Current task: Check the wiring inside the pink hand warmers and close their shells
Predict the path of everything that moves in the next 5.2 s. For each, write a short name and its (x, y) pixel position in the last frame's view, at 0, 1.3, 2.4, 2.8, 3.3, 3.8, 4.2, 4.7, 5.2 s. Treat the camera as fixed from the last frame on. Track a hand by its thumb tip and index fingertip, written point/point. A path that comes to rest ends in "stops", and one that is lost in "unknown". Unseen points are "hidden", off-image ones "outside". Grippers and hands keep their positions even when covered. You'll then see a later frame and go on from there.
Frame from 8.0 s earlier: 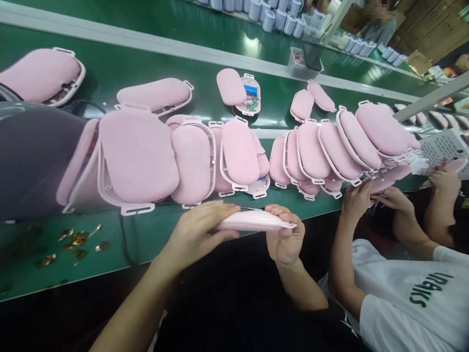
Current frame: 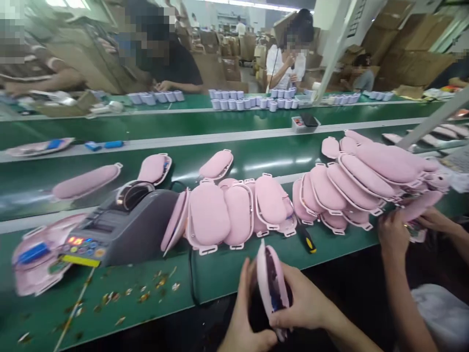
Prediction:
pink hand warmer with blue battery: (272, 288) (242, 310) (241, 310) (244, 311) (246, 306) (250, 311) (249, 312) (244, 319) (244, 317)
right hand: (264, 319)/(256, 256) (244, 285)/(235, 286) (240, 285)/(238, 286) (239, 287)/(238, 289) (238, 287)/(238, 291) (242, 285)/(243, 287) (244, 280)/(244, 282) stops

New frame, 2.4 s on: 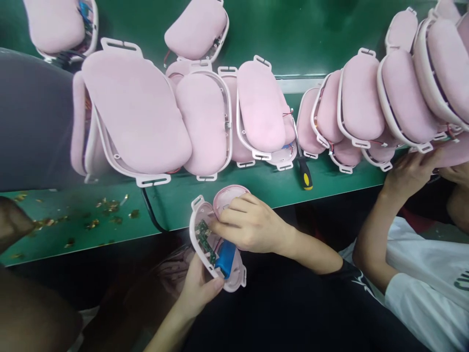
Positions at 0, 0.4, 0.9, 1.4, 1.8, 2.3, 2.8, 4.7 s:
pink hand warmer with blue battery: (218, 242) (222, 244) (223, 243) (228, 247) (227, 246) (222, 250) (222, 249) (218, 242)
left hand: (216, 275)/(219, 241) (216, 277)/(221, 237) (218, 282)/(225, 228) (206, 286)/(223, 232) (200, 278)/(220, 233) (195, 270)/(216, 238) (194, 269)/(215, 238) (194, 269)/(208, 237)
right hand: (213, 226)/(213, 224) (213, 227)/(213, 227) (211, 228)/(212, 230) (215, 228)/(219, 227) (218, 222)/(221, 221) (219, 221)/(220, 219) (217, 223)/(219, 220) (223, 235)/(219, 230)

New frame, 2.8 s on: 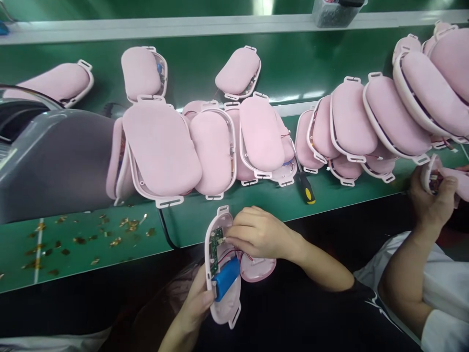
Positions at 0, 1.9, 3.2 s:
pink hand warmer with blue battery: (229, 266) (225, 259) (230, 256)
left hand: (203, 288)/(223, 255) (203, 287)/(216, 255) (224, 285)/(230, 250)
right hand: (224, 240)/(225, 237) (229, 252)/(226, 247) (234, 236)/(229, 234)

